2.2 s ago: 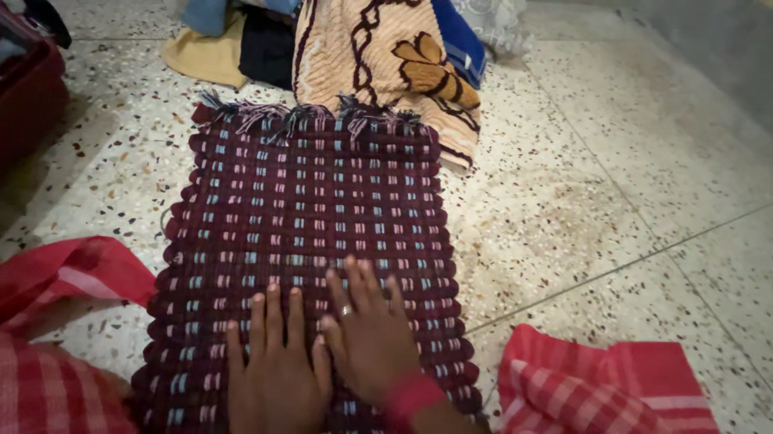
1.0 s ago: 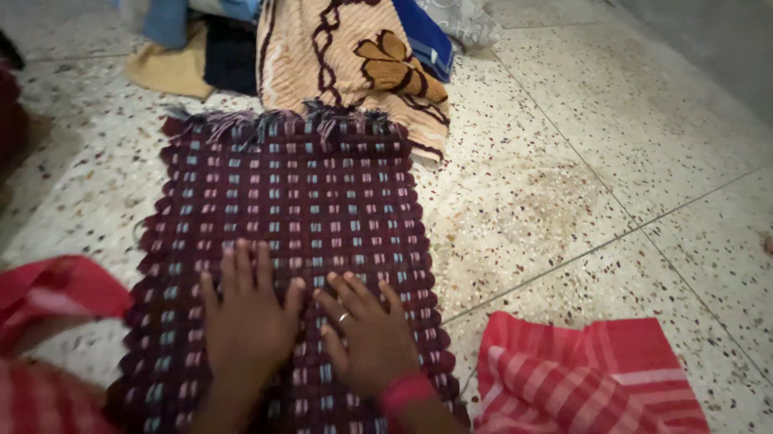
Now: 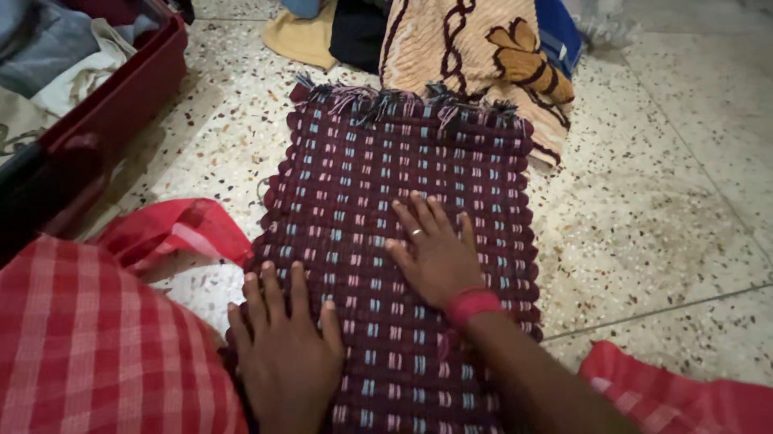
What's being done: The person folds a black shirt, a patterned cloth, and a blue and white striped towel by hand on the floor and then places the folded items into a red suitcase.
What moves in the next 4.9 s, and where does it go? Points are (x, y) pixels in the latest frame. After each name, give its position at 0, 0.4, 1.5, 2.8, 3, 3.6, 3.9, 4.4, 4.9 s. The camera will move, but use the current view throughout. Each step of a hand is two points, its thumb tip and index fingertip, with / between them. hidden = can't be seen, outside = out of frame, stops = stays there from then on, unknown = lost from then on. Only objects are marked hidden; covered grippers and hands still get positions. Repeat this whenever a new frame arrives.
left hand: (327, 303)/(291, 263) (326, 302)/(292, 262) (365, 306)/(336, 258) (398, 239)/(354, 195) (395, 234)/(352, 192) (347, 268)/(307, 215) (340, 270)/(300, 220) (326, 264)/(293, 217) (335, 272)/(304, 221)
right hand: (388, 244)/(397, 201) (387, 301)/(385, 251) (429, 286)/(438, 245) (433, 281)/(439, 245) (432, 281)/(438, 245) (434, 281)/(441, 245) (427, 280)/(438, 241) (415, 257)/(428, 213) (335, 239)/(341, 197)

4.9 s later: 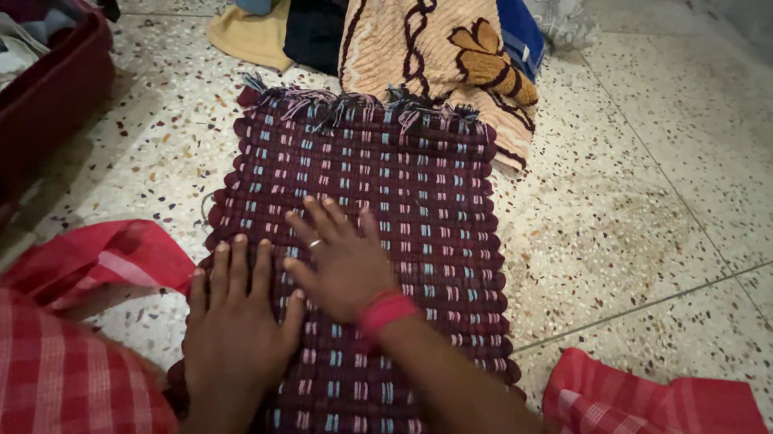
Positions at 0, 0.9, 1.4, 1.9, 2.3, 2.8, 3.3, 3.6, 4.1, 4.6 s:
maroon woven mat with blue and pink pattern: (356, 259) (356, 259) (356, 259) (356, 259) (356, 259) (353, 285) (353, 282) (356, 277) (364, 277) (356, 285)
left hand: (296, 294)/(258, 238) (299, 291)/(259, 238) (295, 291)/(255, 237) (314, 342)/(285, 280) outside/(327, 408) outside/(347, 365) (376, 429)/(342, 347) outside/(354, 399) outside/(335, 421) outside/(226, 417)
right hand: (295, 256)/(301, 208) (367, 170)/(388, 135) (319, 344)/(320, 280) (334, 373)/(330, 311) outside/(361, 412) (370, 433)/(379, 353) outside outside outside/(465, 433) outside/(436, 420)

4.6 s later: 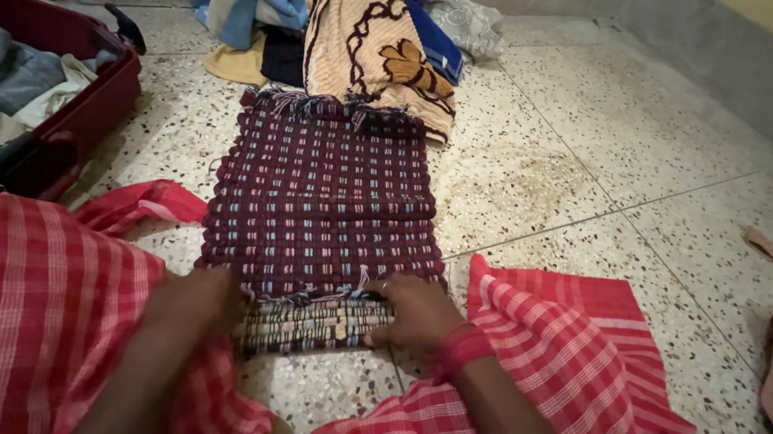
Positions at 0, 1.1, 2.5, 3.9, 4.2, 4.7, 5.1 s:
maroon woven mat with blue and pink pattern: (322, 223) (323, 216) (321, 239) (321, 239) (323, 245) (325, 250) (322, 252)
left hand: (231, 302)/(228, 293) (207, 299)/(186, 296) (217, 312)/(193, 318) (227, 293)/(190, 283) (231, 294)/(188, 280) (249, 237)/(206, 232) (263, 174)/(221, 177)
right hand: (371, 330)/(370, 276) (414, 260)/(428, 242) (430, 309)/(449, 308) (417, 277)/(441, 255) (419, 285)/(436, 268) (416, 234)/(435, 217) (407, 175)/(421, 163)

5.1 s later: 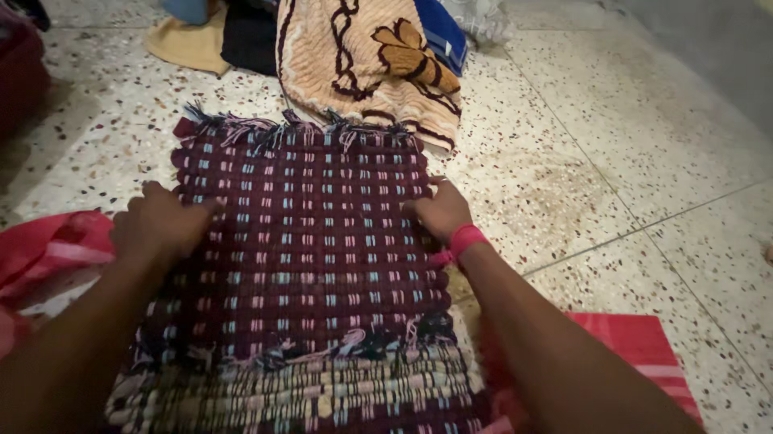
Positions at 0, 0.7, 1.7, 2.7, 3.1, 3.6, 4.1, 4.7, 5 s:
maroon woven mat with blue and pink pattern: (302, 280) (294, 252) (304, 328) (302, 351) (303, 350) (291, 338) (313, 309) (306, 309) (299, 314)
left hand: (222, 205)/(166, 207) (190, 130)/(195, 137) (172, 346)/(167, 315) outside/(259, 322) outside/(285, 354) (226, 411)/(261, 372) (245, 267)/(246, 246) (266, 270)/(246, 241) (269, 286)/(245, 237)
right hand: (407, 201)/(421, 184) (412, 143)/(411, 137) (434, 321)/(418, 289) (361, 433)/(364, 328) outside/(347, 354) (389, 399)/(369, 369) (381, 280)/(374, 258) (359, 280)/(367, 243) (357, 284)/(366, 250)

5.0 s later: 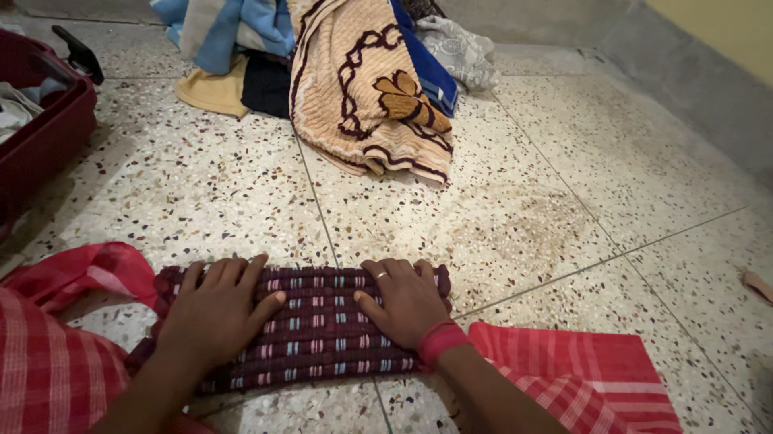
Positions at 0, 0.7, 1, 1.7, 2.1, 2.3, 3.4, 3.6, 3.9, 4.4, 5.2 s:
maroon woven mat with blue and pink pattern: (304, 325) (303, 328) (303, 330) (358, 346) (352, 347) (355, 349) (355, 367) (360, 355) (371, 347) (367, 360) (355, 361)
left hand: (278, 299)/(258, 255) (279, 302)/(259, 254) (279, 312)/(252, 262) (303, 411)/(280, 409) (314, 421)/(292, 412) (315, 431)/(295, 418) (352, 337)/(327, 292) (356, 327)/(325, 282) (372, 336)/(333, 285) (357, 337)/(333, 286) (358, 342)/(336, 291)
right hand: (359, 298)/(367, 267) (360, 299)/(368, 266) (359, 289)/(362, 255) (320, 359)/(329, 301) (314, 372)/(312, 309) (314, 376)/(309, 313) (344, 361)/(334, 308) (345, 343)/(337, 293) (336, 261)/(345, 223) (349, 308)/(350, 268) (364, 329)/(358, 289)

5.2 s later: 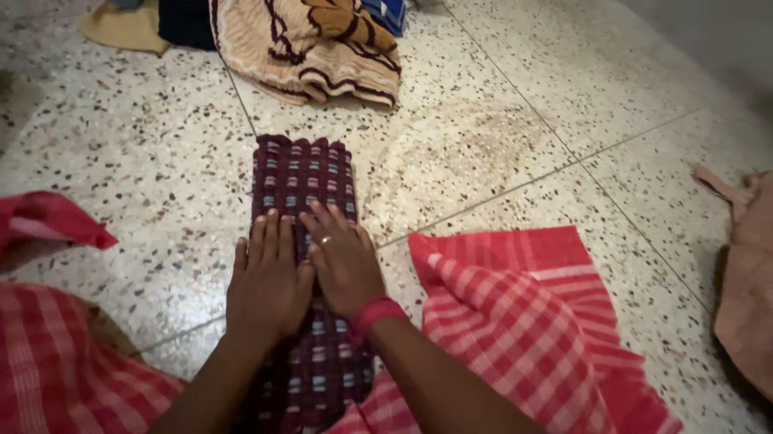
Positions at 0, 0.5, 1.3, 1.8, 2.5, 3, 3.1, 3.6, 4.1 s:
maroon woven mat with blue and pink pattern: (306, 280) (313, 257) (269, 244) (267, 235) (294, 230) (291, 212) (292, 218) (304, 225) (293, 219)
left hand: (307, 263)/(281, 218) (301, 202)/(284, 168) (295, 230)/(263, 214) (269, 250)/(212, 253) (297, 237)/(262, 192) (295, 226)/(268, 187) (292, 226)/(268, 189) (324, 154)/(314, 125) (313, 176)/(304, 141)
right hand: (310, 249)/(301, 213) (314, 249)/(308, 205) (293, 228)/(284, 205) (269, 221)/(276, 195) (264, 187)/(271, 145) (281, 211)/(283, 179) (290, 222)/(289, 193) (306, 235)/(314, 204) (294, 232)/(303, 205)

